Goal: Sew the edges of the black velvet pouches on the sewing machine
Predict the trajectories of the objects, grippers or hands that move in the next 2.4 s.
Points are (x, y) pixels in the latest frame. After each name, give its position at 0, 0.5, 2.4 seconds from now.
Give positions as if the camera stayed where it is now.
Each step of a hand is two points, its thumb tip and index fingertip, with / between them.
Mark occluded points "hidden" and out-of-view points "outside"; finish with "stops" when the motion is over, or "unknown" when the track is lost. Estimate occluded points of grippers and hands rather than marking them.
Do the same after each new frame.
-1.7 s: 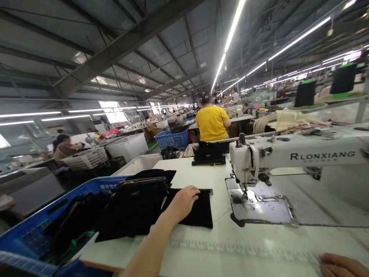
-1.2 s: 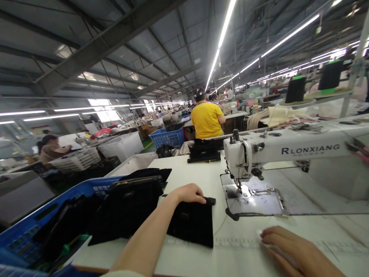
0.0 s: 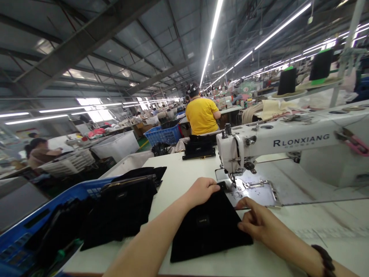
black velvet zipper pouch: (208, 223) (213, 222) (222, 221)
left hand: (219, 188)/(218, 193) (224, 186)/(225, 191) (229, 177)/(234, 177)
right hand: (239, 224)/(238, 213) (251, 210)/(236, 209) (253, 203)/(240, 205)

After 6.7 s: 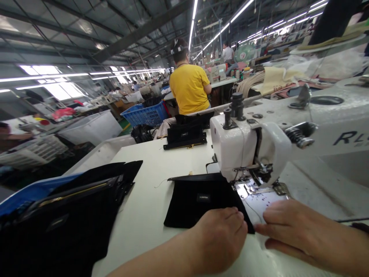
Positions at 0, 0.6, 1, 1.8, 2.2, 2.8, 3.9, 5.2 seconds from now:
black velvet zipper pouch: (205, 201) (206, 201) (204, 197) (201, 186) (199, 178) (198, 176) (225, 237) (229, 257)
left hand: (244, 236)/(246, 224) (244, 224)/(247, 222) (245, 233)/(246, 222) (235, 214)/(237, 205) (231, 202)/(233, 195) (226, 191)/(230, 188) (243, 262)/(240, 219) outside
right hand: (263, 241)/(258, 235) (261, 228)/(251, 222) (265, 227)/(250, 227) (247, 211)/(244, 211) (247, 210)/(243, 208) (248, 211)/(243, 206) (252, 248)/(239, 222) outside

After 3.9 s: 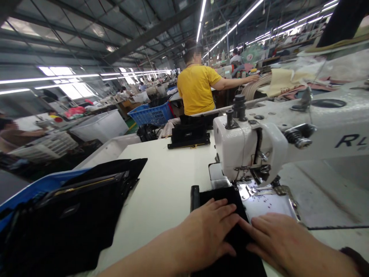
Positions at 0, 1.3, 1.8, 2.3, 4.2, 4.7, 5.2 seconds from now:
black velvet zipper pouch: (225, 235) (228, 253) (232, 255) (233, 258) (223, 208) (221, 191) (218, 176)
left hand: (243, 259)/(241, 218) outside outside outside (249, 261)/(250, 248) (239, 229)/(241, 215) (232, 208)/(234, 197)
right hand: (252, 245)/(240, 222) outside unknown

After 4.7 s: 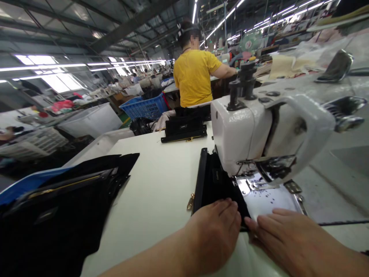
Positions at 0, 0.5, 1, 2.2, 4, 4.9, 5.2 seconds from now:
black velvet zipper pouch: (219, 187) (215, 171) (208, 160) (216, 223) (205, 217) (201, 194) (200, 193)
left hand: (239, 229)/(241, 213) (231, 205)/(233, 192) (225, 190)/(228, 182) (234, 220)/(232, 212) (252, 241)/(246, 227) (238, 222)/(239, 205) (236, 218)/(238, 200)
right hand: (266, 236)/(247, 230) (247, 215)/(238, 199) (248, 214)/(239, 200) (257, 210)/(235, 203) (280, 242)/(258, 234) (269, 209)/(249, 209) (273, 206)/(247, 203)

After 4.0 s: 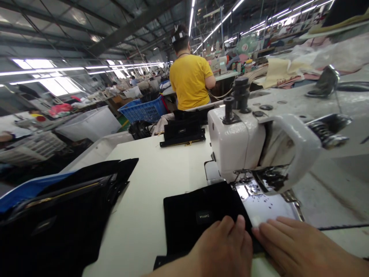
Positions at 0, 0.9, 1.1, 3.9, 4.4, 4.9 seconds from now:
black velvet zipper pouch: (205, 223) (200, 200) (200, 199) (151, 114) (189, 118) (189, 118)
black velvet zipper pouch: (182, 134) (182, 134) (182, 134) (182, 134) (179, 138) (194, 259)
left hand: (252, 248)/(245, 232) (237, 228)/(238, 210) (235, 224)/(237, 205) (149, 95)/(165, 85) (185, 144)/(184, 141) (153, 276)/outside
right hand: (278, 250)/(257, 241) (266, 216)/(248, 215) (271, 212)/(246, 209) unknown

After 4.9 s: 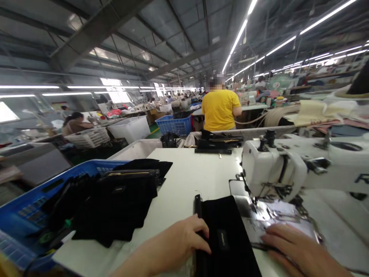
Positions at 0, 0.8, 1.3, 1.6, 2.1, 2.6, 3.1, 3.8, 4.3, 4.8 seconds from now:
black velvet zipper pouch: (224, 237) (227, 258) (227, 258) (226, 258) (225, 260) (222, 256) (223, 258) (224, 265) (230, 268) (230, 274)
left hand: (192, 241)/(214, 257) outside outside outside outside outside outside outside outside outside
right hand: (271, 256)/(261, 249) outside outside outside outside outside outside outside (261, 272)/(245, 242) (265, 255)/(258, 255)

